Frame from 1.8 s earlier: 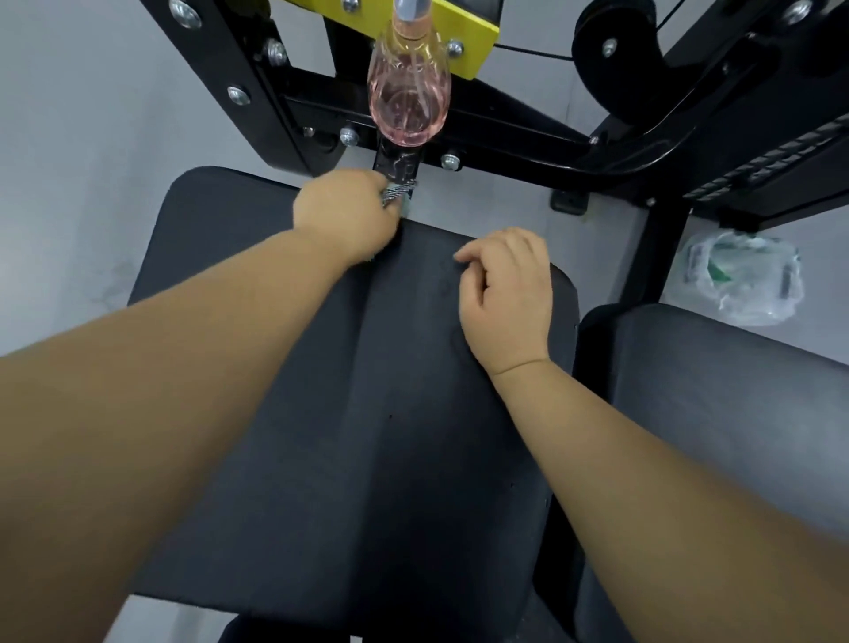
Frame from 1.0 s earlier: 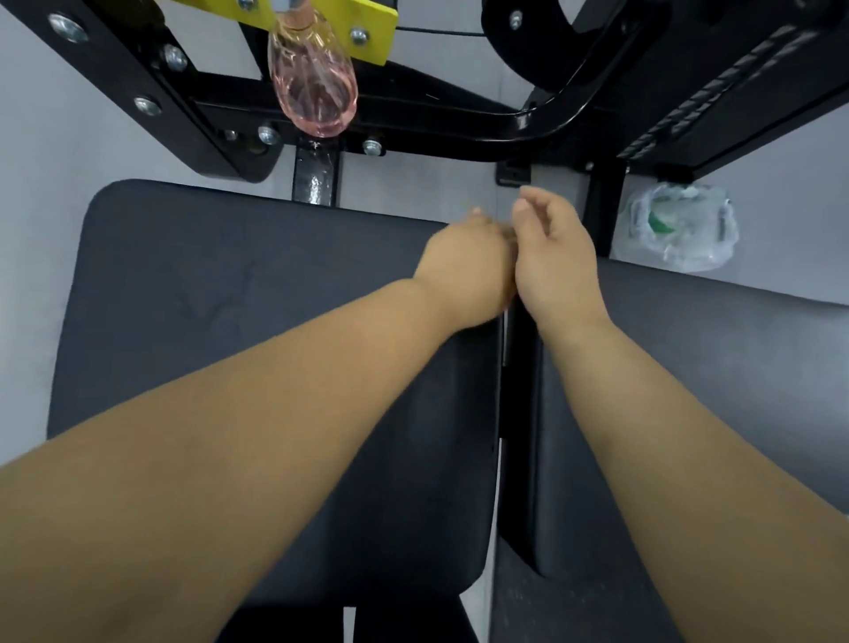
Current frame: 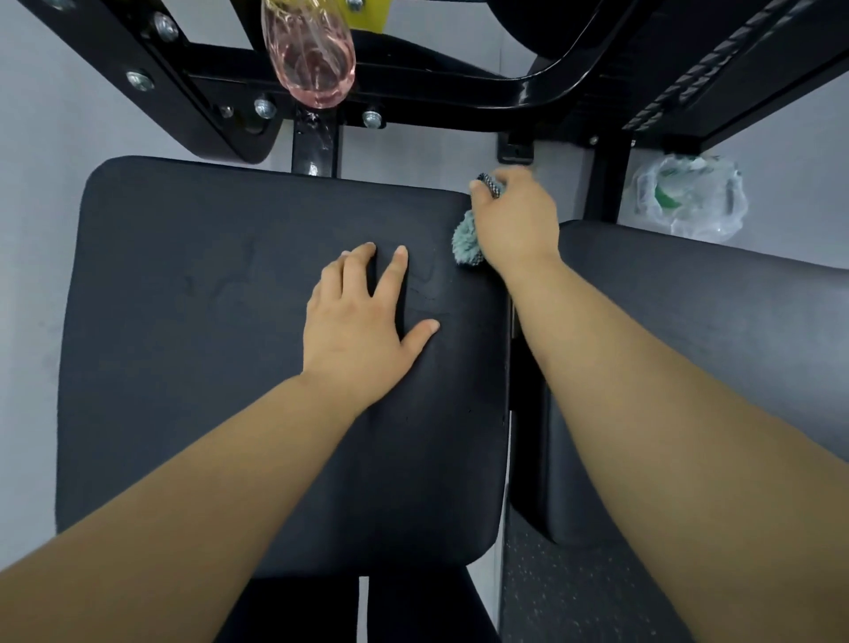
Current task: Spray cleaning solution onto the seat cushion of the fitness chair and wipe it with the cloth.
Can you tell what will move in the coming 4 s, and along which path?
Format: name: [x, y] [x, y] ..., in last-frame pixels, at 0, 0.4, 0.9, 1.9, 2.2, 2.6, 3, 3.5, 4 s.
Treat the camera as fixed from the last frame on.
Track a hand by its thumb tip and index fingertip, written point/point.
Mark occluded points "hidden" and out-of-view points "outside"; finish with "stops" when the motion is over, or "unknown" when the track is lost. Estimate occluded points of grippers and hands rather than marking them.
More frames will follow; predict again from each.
teal cleaning cloth: [475, 228] [478, 361] [478, 386] [472, 491] [452, 547] [383, 528] [371, 545] [184, 535] [291, 533]
left hand: [433, 317]/[394, 242] [425, 365]/[398, 283] [408, 422]/[395, 349] [352, 531]/[318, 455] [318, 549]/[292, 483] [225, 553]/[235, 498] [166, 572]/[167, 507] [89, 550]/[128, 507] [86, 554]/[126, 510]
right hand: [479, 175]/[496, 168] [487, 339]/[516, 295] [491, 370]/[516, 328] [499, 476]/[520, 440] [467, 546]/[496, 511] [397, 537]/[433, 529] [399, 540]/[377, 554] [190, 555]/[231, 541] [298, 564]/[328, 542]

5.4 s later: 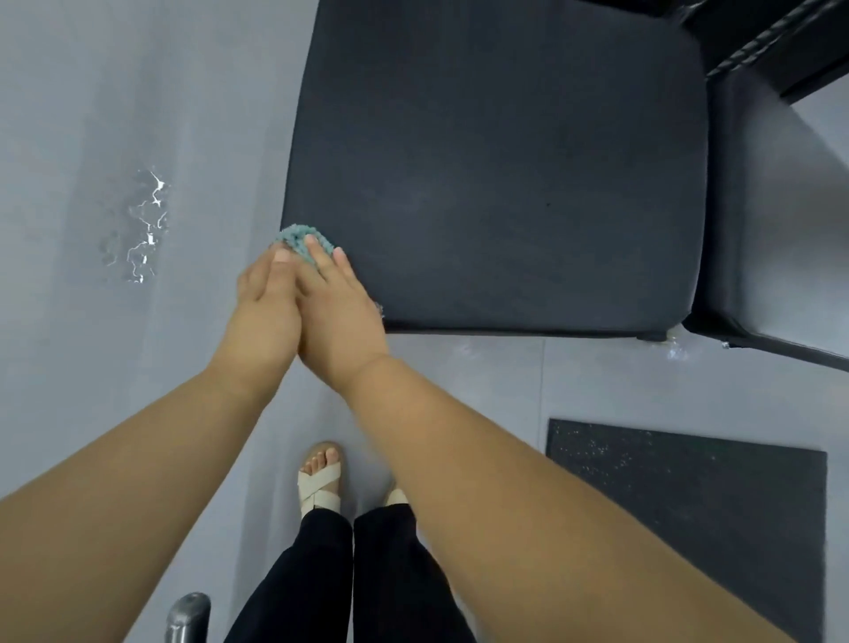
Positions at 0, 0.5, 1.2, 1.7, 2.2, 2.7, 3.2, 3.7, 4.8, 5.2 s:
teal cleaning cloth: [308, 247] [521, 200] [555, 166] [658, 120] [656, 71] [500, 93] [304, 92] outside [290, 185] [441, 11]
left hand: [285, 254]/[291, 237] [343, 258]/[321, 236] [438, 196]/[422, 182] [476, 159]/[450, 149] [477, 146]/[453, 150] [373, 139]/[376, 147] [314, 125]/[313, 124] [288, 136]/[305, 139] [241, 170]/[247, 164] [298, 165]/[298, 162]
right hand: [293, 298]/[266, 241] [466, 218]/[508, 183] [520, 191]/[542, 158] [653, 153]/[664, 108] [664, 103]/[656, 65] [536, 127]/[505, 102] [331, 120]/[299, 79] outside [323, 225]/[287, 203] [457, 50]/[435, 25]

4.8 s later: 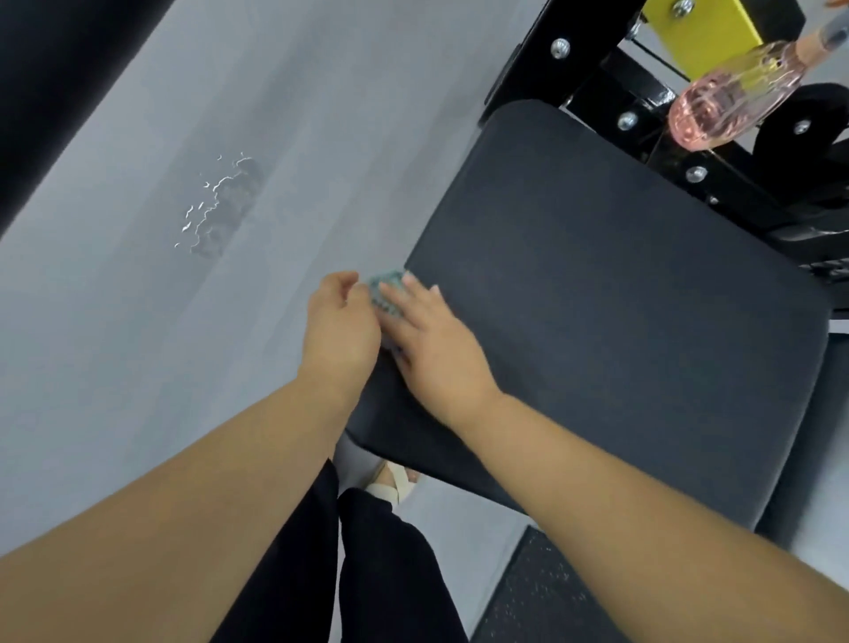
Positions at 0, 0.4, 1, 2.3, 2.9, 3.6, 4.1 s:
teal cleaning cloth: [389, 294] [593, 185] [648, 167] [749, 278] [668, 212] [453, 174] [612, 182]
left hand: [355, 286]/[359, 269] [407, 298]/[407, 283] [521, 232]/[520, 225] [655, 273]/[644, 253] [564, 222]/[553, 211] [450, 178]/[429, 159] [642, 146]/[626, 115]
right hand: [404, 342]/[380, 309] [593, 226]/[581, 190] [648, 196]/[660, 151] [725, 295]/[719, 279] [667, 250]/[661, 222] [452, 202]/[422, 190] [657, 140]/[606, 148]

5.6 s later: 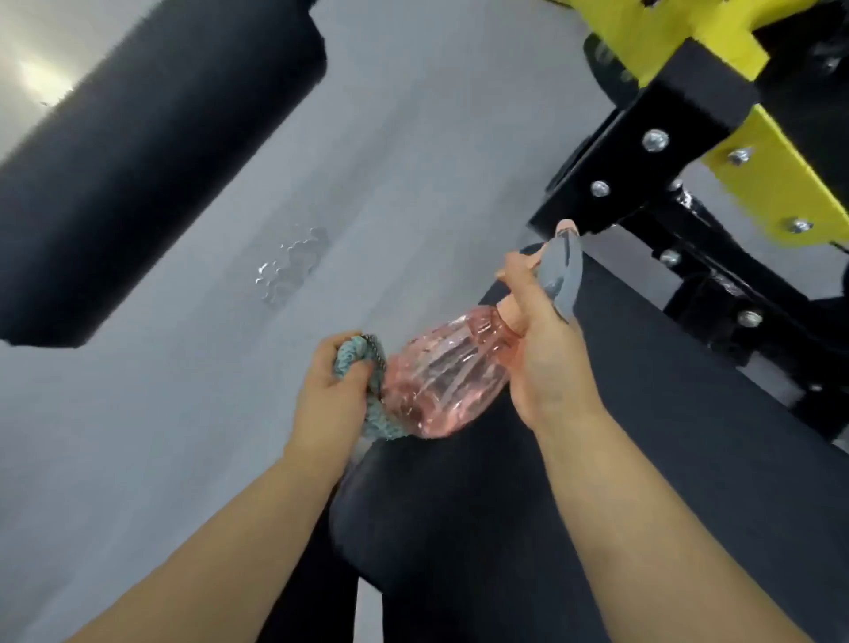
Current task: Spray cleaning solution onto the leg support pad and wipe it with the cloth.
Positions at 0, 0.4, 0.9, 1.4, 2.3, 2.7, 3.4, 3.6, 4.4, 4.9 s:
teal cleaning cloth: [366, 381] [29, 323] outside outside [2, 322] [36, 369] [25, 318] [52, 347] [46, 344] [27, 340]
pink spray bottle: [464, 358] [188, 390] [110, 389] [120, 347] [280, 180] [143, 346] [278, 125] [239, 156] [253, 183] [169, 231]
black cylindrical leg support pad: [146, 172] [146, 172] [151, 148] [141, 151] [162, 165] [168, 160] [177, 168] [178, 170] [187, 173] [192, 171]
left hand: [365, 358]/[369, 333] [25, 313]/outside outside outside outside [24, 376]/outside [10, 316]/outside [35, 356]/[15, 284] [32, 351]/outside [13, 352]/outside
right hand: [500, 253]/[513, 235] [38, 271]/[74, 277] outside outside [140, 57]/[182, 85] outside [148, 17]/[173, 39] [94, 64]/[117, 79] [133, 80]/[145, 98] outside/[22, 153]

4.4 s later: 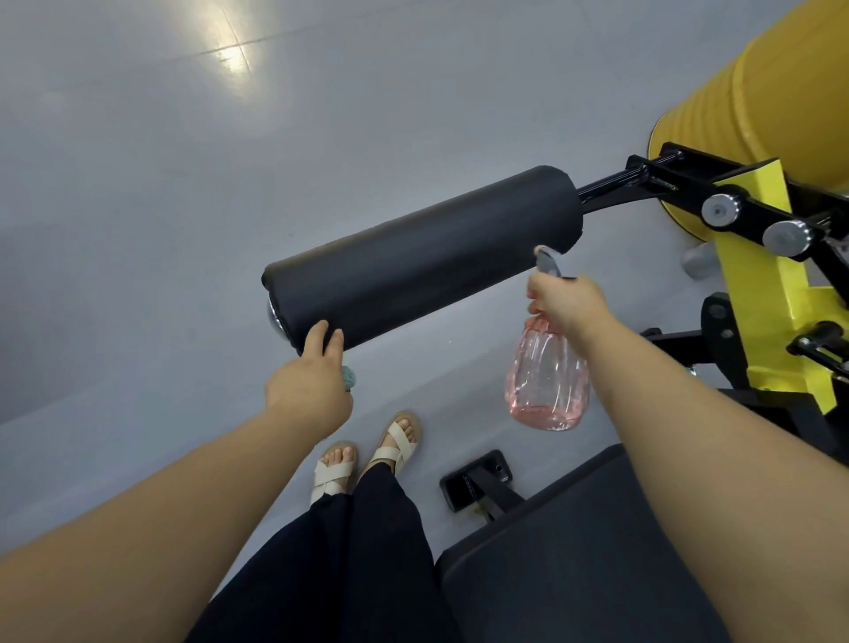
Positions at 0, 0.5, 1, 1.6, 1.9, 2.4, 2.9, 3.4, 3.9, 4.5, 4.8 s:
teal cleaning cloth: [348, 378] [334, 367] [330, 349] [331, 401] [340, 404] [529, 462] [701, 569] [683, 527] [683, 526] [678, 479] [586, 409]
pink spray bottle: [548, 362] [497, 372] [562, 348] [452, 395] [524, 381] [614, 465] [783, 610] [833, 584] [799, 568] stops
left hand: [341, 381]/[334, 323] [323, 371]/[322, 304] [331, 346]/[314, 286] [331, 394]/[326, 335] [357, 373]/[345, 332] [559, 513]/[570, 396] [735, 617]/[748, 533] [718, 527]/[703, 504] [713, 518]/[704, 502] [703, 449]/[680, 444] [580, 383]/[567, 374]
right hand: [531, 288]/[529, 297] [456, 295]/[450, 295] [545, 272]/[540, 281] [409, 312]/[413, 320] [526, 291]/[524, 309] [708, 406]/[654, 410] [766, 590]/[765, 575] [814, 565]/outside [783, 557]/[819, 574] [711, 472]/[699, 453] [599, 378]/[599, 389]

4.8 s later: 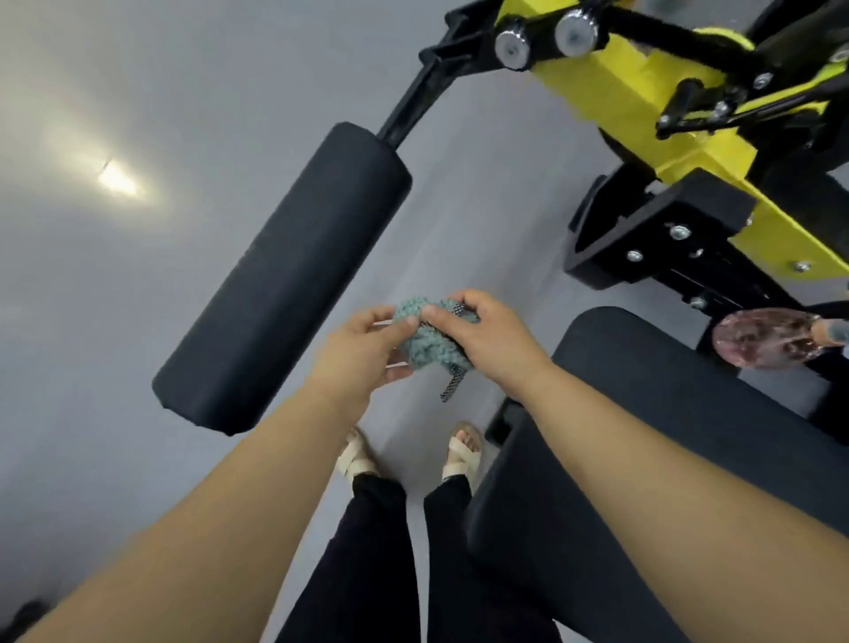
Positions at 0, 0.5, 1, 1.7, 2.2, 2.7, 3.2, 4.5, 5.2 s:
teal cleaning cloth: [435, 337] [235, 288] [241, 293] [232, 307] [247, 264] [237, 260] [206, 307] [247, 266] [313, 159]
black cylindrical leg support pad: [285, 278] [285, 278] [303, 267] [302, 265] [302, 266] [296, 270] [308, 266] [295, 271] [308, 279]
left hand: [415, 318]/[411, 314] [162, 380]/[139, 359] [203, 403]/[142, 375] [211, 408]/[142, 377] [214, 417]/[172, 400] [184, 419]/[172, 407] [200, 398]/[157, 364] [181, 361]/[190, 344] [247, 313]/[206, 299]
right hand: [420, 306]/[433, 313] [238, 262]/[231, 250] [214, 308]/[223, 284] [180, 323]/[186, 322] [232, 266]/[238, 259] [222, 268]/[231, 259] [197, 311]/[205, 301] [247, 268]/[247, 261] [301, 163]/[310, 152]

